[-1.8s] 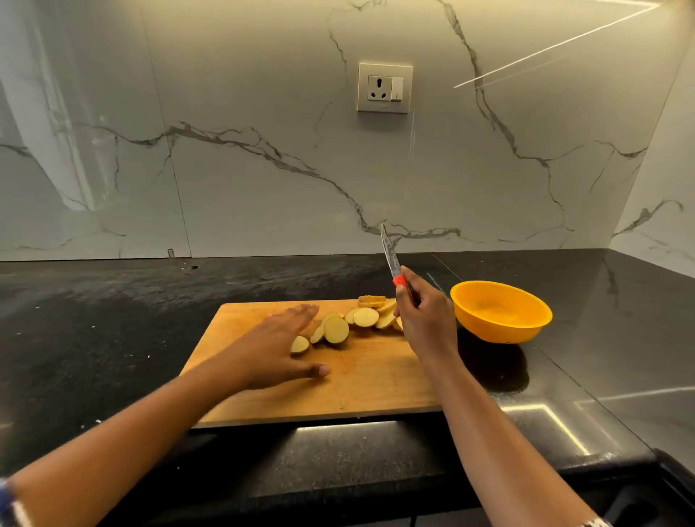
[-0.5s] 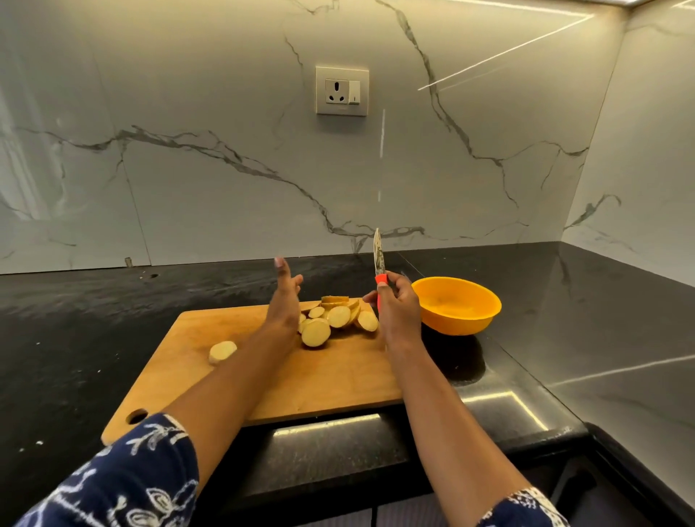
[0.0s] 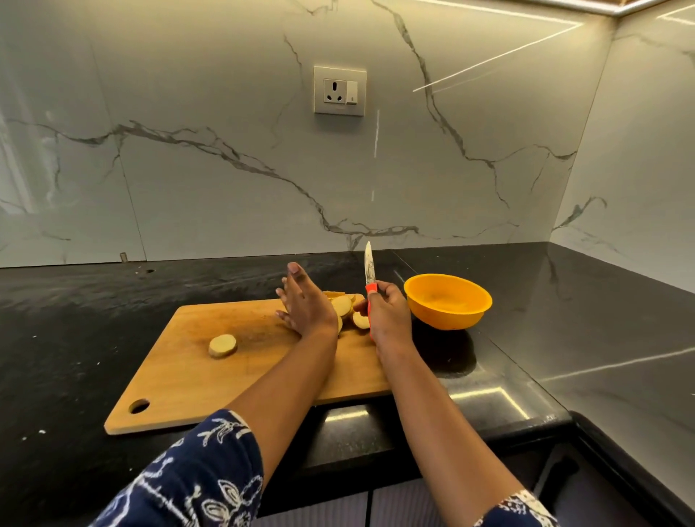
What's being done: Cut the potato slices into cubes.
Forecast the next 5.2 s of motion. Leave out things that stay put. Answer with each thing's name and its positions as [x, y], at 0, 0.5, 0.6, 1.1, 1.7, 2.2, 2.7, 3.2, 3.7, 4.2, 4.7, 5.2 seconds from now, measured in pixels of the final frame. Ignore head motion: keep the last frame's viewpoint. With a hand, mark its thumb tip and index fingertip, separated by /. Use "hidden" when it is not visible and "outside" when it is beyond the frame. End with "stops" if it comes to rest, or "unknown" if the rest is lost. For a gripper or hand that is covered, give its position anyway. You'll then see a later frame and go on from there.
knife with red handle: [371, 283] [366, 275] [360, 276] [322, 291] [279, 319] [279, 341] [274, 348] [265, 348] [257, 341] [273, 364] [261, 355] [250, 343]
pile of potato slices: [346, 310] [310, 319] stops
thick round potato slice: [223, 346] [223, 346] [223, 346] [235, 339] [245, 337] [242, 352] [252, 344] stops
left hand: [294, 267]/[287, 267] [255, 276]/[257, 259] [233, 315]/[240, 298] [229, 340]/[236, 324] [241, 333]/[232, 306] [240, 363]/[229, 322] [244, 354]/[250, 343] [240, 356]/[252, 351] [244, 360]/[251, 349] [238, 354]/[248, 345] stops
right hand: [375, 283]/[374, 278] [369, 277]/[370, 270] [361, 279]/[362, 271] [324, 294]/[320, 284] [278, 324]/[274, 308] [280, 343]/[272, 340] [270, 347]/[263, 311] [265, 353]/[257, 312] [260, 356]/[253, 320] [273, 372]/[264, 325] [262, 361]/[251, 319] [250, 360]/[243, 335]

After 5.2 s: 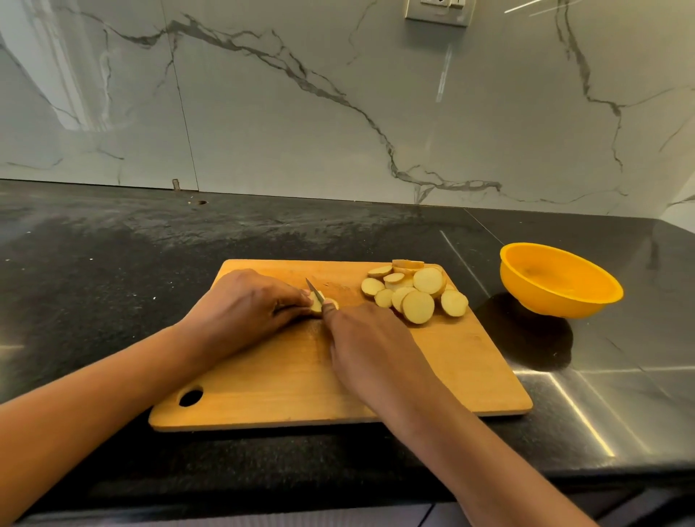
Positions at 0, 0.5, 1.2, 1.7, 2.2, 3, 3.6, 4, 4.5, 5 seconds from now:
knife with red handle: [321, 302] [342, 335] [317, 307] [331, 337] [347, 334] [390, 264] [413, 256] [410, 255] [398, 265] [376, 345]
left hand: [310, 312]/[316, 303] [307, 309]/[314, 299] [304, 314]/[314, 300] [305, 312]/[313, 300] [308, 320]/[316, 286] [343, 317]/[353, 283] [302, 312]/[352, 292] [311, 312]/[339, 296] [326, 318]/[321, 294] [357, 356]/[305, 288]
right hand: [322, 323]/[313, 291] [347, 356]/[332, 295] [321, 332]/[312, 296] [342, 358]/[325, 298] [338, 335]/[337, 275] [383, 271]/[388, 233] [408, 259]/[414, 227] [406, 258]/[412, 226] [393, 267]/[393, 241] [364, 344]/[357, 325]

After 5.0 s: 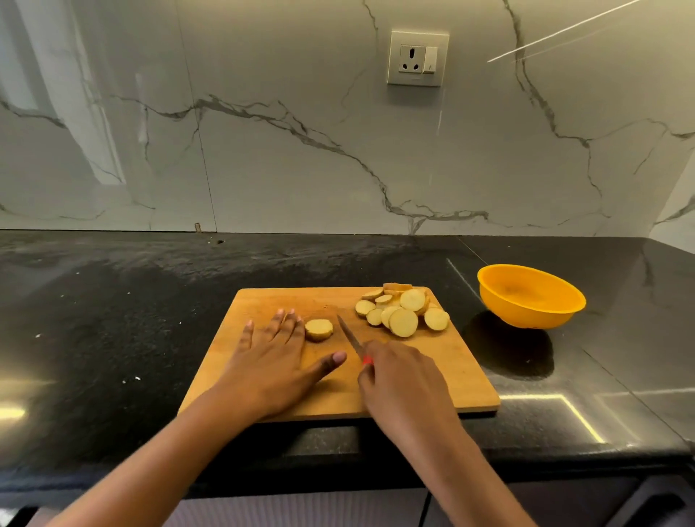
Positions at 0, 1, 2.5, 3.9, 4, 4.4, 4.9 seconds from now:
knife with red handle: [363, 353] [363, 352] [334, 340] [326, 346] [328, 350] [324, 340] [313, 330]
left hand: [343, 359]/[306, 310] [288, 369]/[318, 316] [272, 364]/[315, 317] [275, 375]/[319, 326] [276, 372]/[318, 326] stops
right hand: [352, 351]/[348, 338] [353, 346]/[349, 318] [335, 344]/[331, 303] [325, 363]/[318, 322] [327, 362]/[321, 315] [323, 338]/[320, 299] [309, 345]/[305, 320]

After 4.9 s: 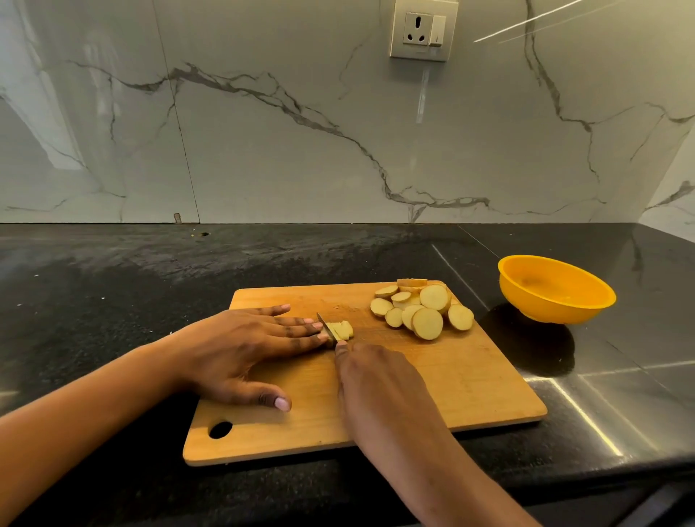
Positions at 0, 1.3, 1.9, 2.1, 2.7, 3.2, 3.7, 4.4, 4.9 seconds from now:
knife with red handle: [335, 339] [405, 350] [414, 296] [411, 302] [389, 286] [394, 282] [425, 269] [449, 269] [444, 270]
thick round potato slice: [338, 331] [334, 331] [332, 326] [293, 310] [273, 317] [258, 305] [265, 303] stops
small round potato slice: [387, 291] [387, 291] [387, 291] [387, 291] [387, 291] [387, 291] [387, 291] [392, 291] [361, 267]
left hand: [294, 395]/[331, 330] [323, 346]/[336, 319] [364, 337]/[367, 327] [327, 321]/[322, 317] [304, 333]/[316, 316] [258, 242]/[291, 288] [225, 216]/[279, 229] [394, 294]/[401, 281] [357, 257]/[364, 249]
right hand: [333, 358]/[323, 327] [416, 356]/[391, 313] [414, 314]/[415, 270] [417, 320]/[415, 277] [391, 306]/[390, 268] [397, 299]/[398, 263] [426, 288]/[432, 254] [447, 283]/[458, 251] [443, 283]/[453, 251]

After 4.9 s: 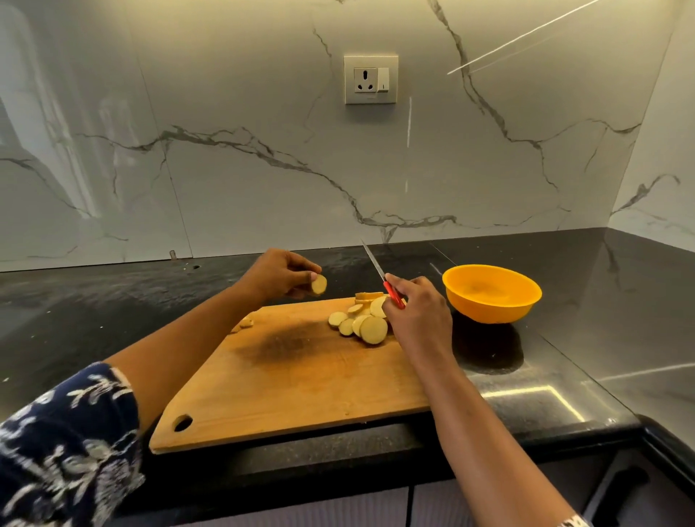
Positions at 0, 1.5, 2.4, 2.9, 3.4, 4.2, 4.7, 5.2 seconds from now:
knife with red handle: [386, 281] [309, 355] [310, 362] [302, 358] [299, 365] [288, 354] [290, 365] [343, 348]
small round potato slice: [318, 285] [279, 338] [282, 339] [280, 337] [283, 342] [277, 336] [280, 338] [282, 339]
left hand: [312, 276]/[320, 269] [258, 368]/[286, 336] [258, 362]/[284, 336] [257, 370]/[285, 340] [259, 368]/[286, 338] [257, 374]/[281, 341] [258, 366]/[281, 340] [261, 360]/[283, 338]
right hand: [384, 293]/[393, 265] [302, 355]/[294, 315] [303, 361]/[294, 319] [293, 357]/[283, 315] [295, 377]/[286, 331] [285, 369]/[277, 327] [293, 372]/[281, 328] [335, 347]/[323, 302]

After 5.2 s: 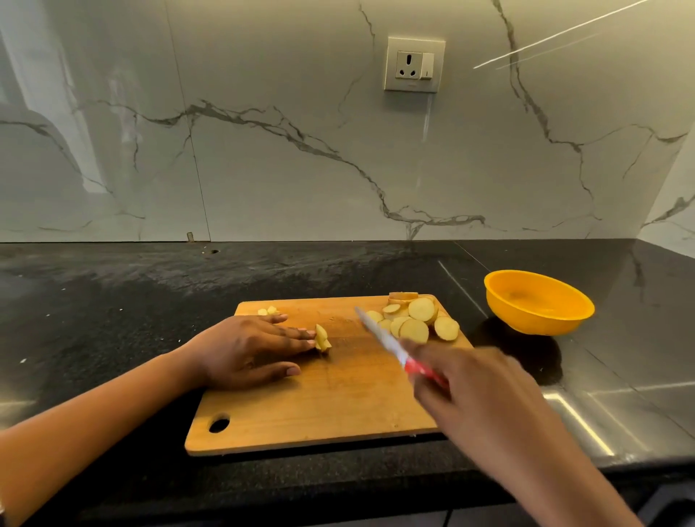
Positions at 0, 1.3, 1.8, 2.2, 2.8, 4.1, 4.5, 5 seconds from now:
knife with red handle: [404, 358] [394, 292] [394, 293] [395, 292] [394, 293] [395, 293] [394, 294] [391, 369]
small round potato slice: [321, 338] [326, 342] [332, 344] [332, 342] [332, 343] [335, 344] [341, 340] [341, 340]
left hand: [300, 359]/[321, 337] [318, 348]/[345, 331] [312, 330]/[331, 319] [316, 332]/[337, 325] [317, 327]/[337, 329] [326, 327]/[345, 308] [340, 343]/[349, 331] [337, 344]/[338, 319]
right hand: [396, 355]/[381, 304] [391, 299]/[398, 266] [393, 297]/[399, 264] [392, 298]/[399, 265] [393, 297]/[398, 263] [393, 296]/[398, 264] [393, 295]/[398, 262] [387, 370]/[382, 327]

